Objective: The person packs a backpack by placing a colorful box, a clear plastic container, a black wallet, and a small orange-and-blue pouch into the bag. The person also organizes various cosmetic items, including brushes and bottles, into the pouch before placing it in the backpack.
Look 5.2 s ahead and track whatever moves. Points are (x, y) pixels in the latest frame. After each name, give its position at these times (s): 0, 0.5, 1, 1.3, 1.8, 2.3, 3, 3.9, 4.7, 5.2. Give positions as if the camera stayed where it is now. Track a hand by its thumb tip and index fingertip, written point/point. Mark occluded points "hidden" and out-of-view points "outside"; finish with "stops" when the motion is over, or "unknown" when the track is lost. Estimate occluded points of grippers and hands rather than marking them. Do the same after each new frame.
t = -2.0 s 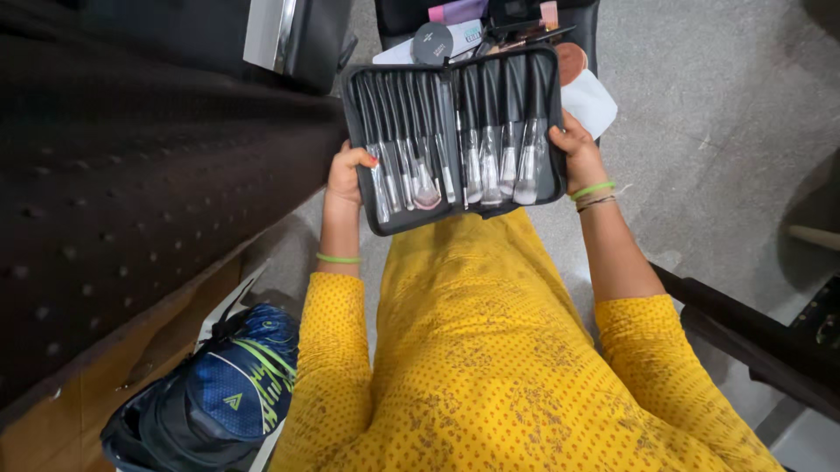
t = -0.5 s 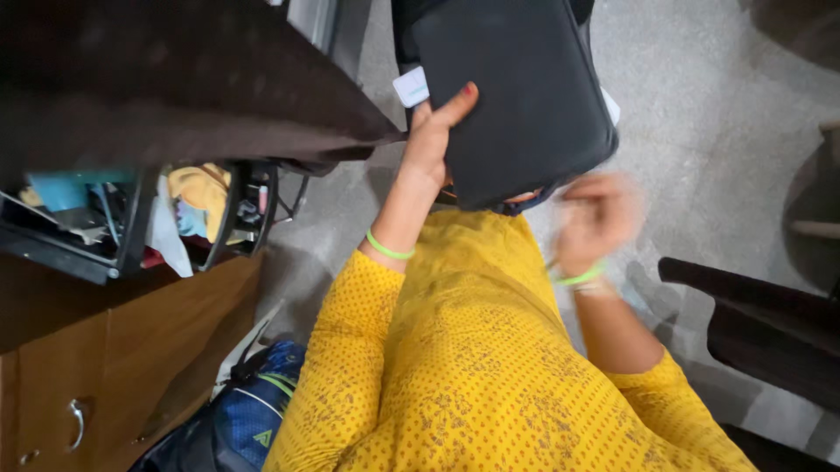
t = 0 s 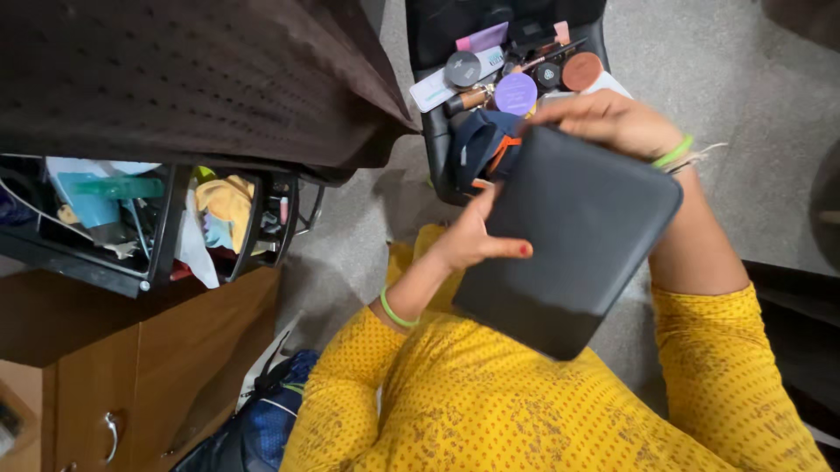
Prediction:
black zippered brush case: (567, 240) (554, 251) (546, 264) (530, 298) (453, 314) (415, 377) outside outside hidden hidden
blue and gray backpack: (260, 422) (260, 422) (260, 422) (260, 422) (260, 422) (260, 422) (260, 422) (260, 422) (279, 410) (284, 400)
left hand: (529, 250)/(520, 174) (515, 266)/(513, 192) (522, 206)/(512, 138) (516, 258)/(500, 196) (391, 278)/(364, 236) (403, 397)/(402, 374) outside outside outside outside
right hand: (563, 125)/(533, 111) (530, 140)/(519, 136) (521, 157)/(516, 152) (529, 179)/(525, 183) (529, 229)/(526, 232) (465, 363)/(467, 363) outside outside outside/(223, 465) (283, 468)/(275, 454)

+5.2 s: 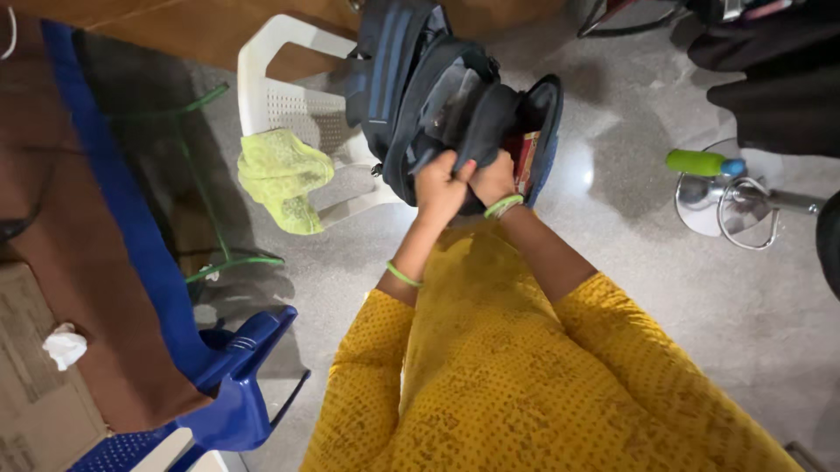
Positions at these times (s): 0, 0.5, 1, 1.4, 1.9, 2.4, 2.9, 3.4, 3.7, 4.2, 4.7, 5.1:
blue and gray backpack: (453, 111) (458, 113) (454, 119) (422, 120) (433, 125) (418, 135) (428, 148) (447, 142) (451, 124) (448, 107) (453, 104) (435, 109)
left hand: (474, 162)/(457, 167) (468, 173)/(472, 154) (501, 204)/(479, 183) (499, 200)/(482, 144) (511, 165)/(490, 126) (521, 151)/(515, 113) (513, 130)/(505, 98) (500, 119)/(489, 85) (506, 125)/(483, 88) (449, 156)/(450, 151) (431, 165)/(408, 135) (483, 192)/(467, 152)
right hand: (466, 162)/(475, 144) (507, 154)/(518, 117) (544, 181)/(556, 187) (528, 176)/(538, 177) (526, 183)/(536, 185) (516, 199)/(521, 195) (521, 202)/(527, 195) (517, 194)/(530, 197) (503, 182)/(514, 185) (448, 188)/(463, 157) (487, 224)/(500, 192) (540, 286)/(549, 273)

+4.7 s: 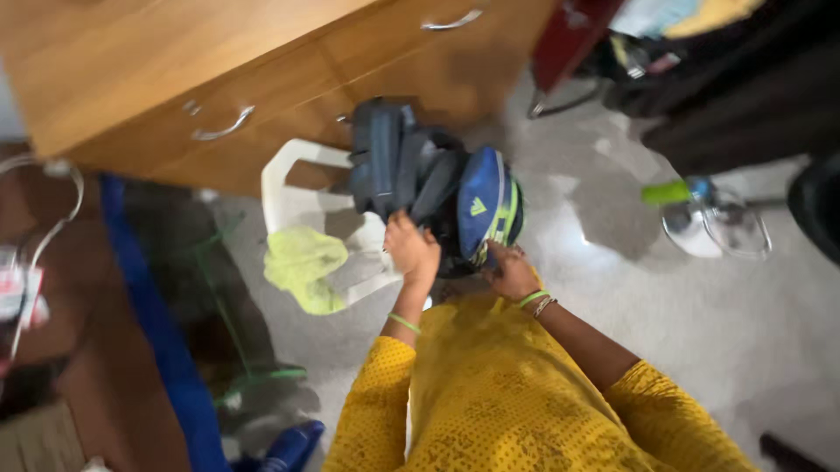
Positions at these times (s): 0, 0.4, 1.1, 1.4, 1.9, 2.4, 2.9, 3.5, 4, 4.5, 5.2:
blue and gray backpack: (436, 190) (431, 197) (462, 192) stops
navy pouch with orange trim: outside outside outside outside outside outside outside (838, 240) (779, 217) (801, 210) (807, 205)
left hand: (427, 231)/(403, 209) (474, 242)/(453, 210) (670, 271)/(667, 236) (730, 296)/(730, 265) outside outside outside outside (838, 172)/(827, 170) outside outside
right hand: (487, 273)/(491, 244) (553, 326)/(558, 312) (750, 331)/(748, 320) outside outside outside outside outside outside outside outside

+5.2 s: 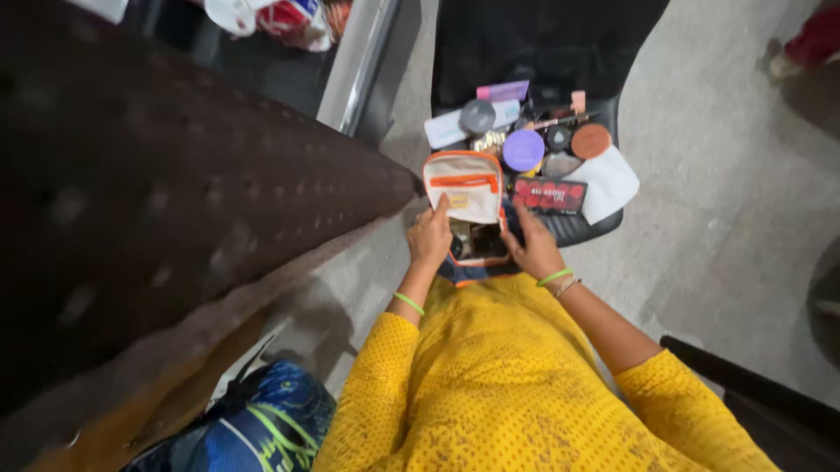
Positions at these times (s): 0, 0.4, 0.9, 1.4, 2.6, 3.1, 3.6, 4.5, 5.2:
navy pouch with orange trim: (470, 220) (451, 207) (448, 209) (455, 212) (457, 219) (449, 210) stops
red and black lip palette: (550, 195) (550, 195) (550, 195) (537, 197) (490, 252) (462, 244) (444, 239) (448, 227) (448, 227)
white tissue: (605, 182) (605, 182) (605, 182) (605, 182) (605, 182) (605, 182) (605, 182) (599, 186) (629, 116)
left hand: (445, 218)/(444, 196) (426, 207)/(424, 186) (423, 217)/(413, 190) (432, 215)/(421, 195) (432, 225)/(415, 206) (425, 226)/(410, 198) (425, 229)/(409, 193) (431, 234)/(411, 194) (431, 235)/(410, 196)
right hand: (504, 236)/(518, 203) (501, 218)/(503, 206) (508, 242)/(511, 224) (553, 214)/(558, 186) (506, 285)/(508, 249) (443, 253)/(438, 232) (467, 218)/(463, 211) (587, 217)/(588, 200) (627, 148)/(641, 124)

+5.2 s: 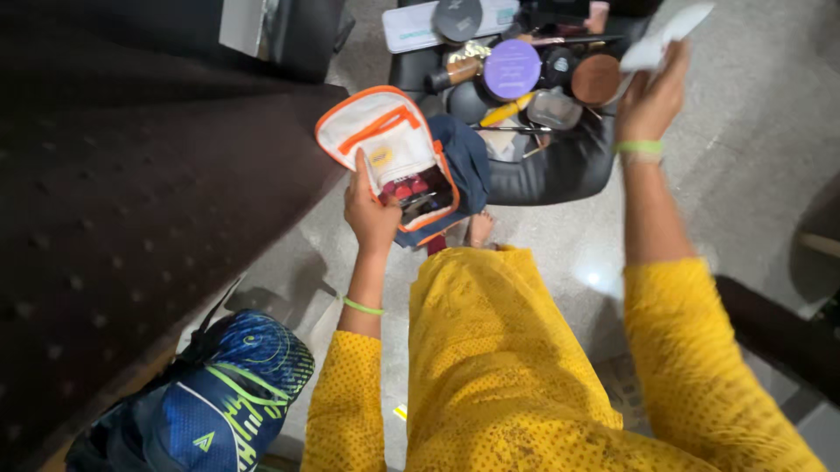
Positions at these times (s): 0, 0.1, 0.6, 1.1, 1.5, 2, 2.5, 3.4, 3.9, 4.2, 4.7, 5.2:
navy pouch with orange trim: (409, 170) (410, 170) (408, 170) (409, 170) (408, 170) (410, 169) (416, 168) (409, 154) (411, 150) (405, 145) (398, 151) (407, 151)
white tissue: (665, 37) (651, 2) outside (602, 3) (588, 19) stops
small pink cosmetic tube: (597, 17) (597, 17) hidden hidden hidden (602, 34) (416, 186) hidden hidden hidden hidden hidden
black square compact: (562, 9) (562, 9) (562, 9) (562, 9) (562, 9) (562, 9) (562, 9) (559, 12) (552, 30) (407, 180) (415, 190) hidden
left hand: (390, 196)/(358, 149) (392, 194)/(358, 150) (390, 198)/(357, 149) (388, 196)/(358, 150) (385, 200)/(359, 149) (399, 202)/(354, 155) (404, 198)/(362, 156) (408, 174)/(359, 135) (408, 167)/(359, 128) (405, 167)/(356, 125) (386, 194)/(367, 143) (392, 208)/(389, 172)
right hand: (649, 79)/(676, 45) (648, 36)/outside (604, 2)/outside (606, 17)/outside (601, 29)/(602, 19) (615, 48)/(623, 32) (421, 216)/(410, 195) (568, 37)/outside (540, 45)/outside (423, 200)/(406, 188) (437, 180)/(438, 181) (457, 119)/(476, 81)

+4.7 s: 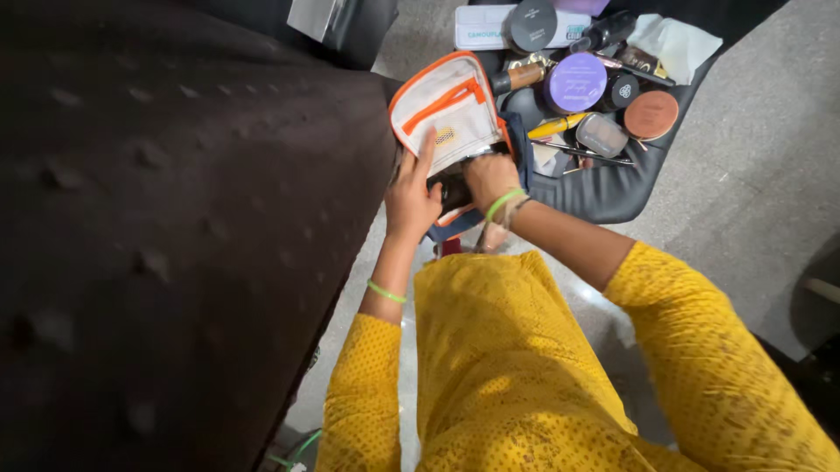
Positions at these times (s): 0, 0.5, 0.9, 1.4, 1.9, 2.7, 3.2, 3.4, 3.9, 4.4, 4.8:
navy pouch with orange trim: (457, 147) (461, 148) (458, 150) (451, 148) (464, 144) (464, 150) (476, 159) (475, 158) (470, 164) (458, 162) (460, 158)
purple-lidded pink jar: (576, 83) (576, 83) (570, 69) (524, 149) (449, 197) hidden hidden hidden (503, 163) stops
left hand: (435, 189)/(430, 135) (438, 203)/(440, 166) (440, 192)/(441, 155) (423, 196)/(430, 160) (433, 200)/(438, 151) (437, 202)/(435, 146) (451, 210)/(444, 156) (448, 209)/(440, 157) (429, 210)/(420, 158) (424, 199)/(412, 145) (426, 200)/(415, 143)
right hand: (479, 180)/(479, 181) (523, 123)/(551, 88) (547, 92)/(592, 36) (502, 191)/(532, 115) (449, 228)/(443, 163) (473, 182)/(467, 148) (493, 187)/(498, 155) (496, 192)/(497, 179) (609, 114)/(615, 105) (536, 115)/(546, 80) (536, 80)/(535, 41)

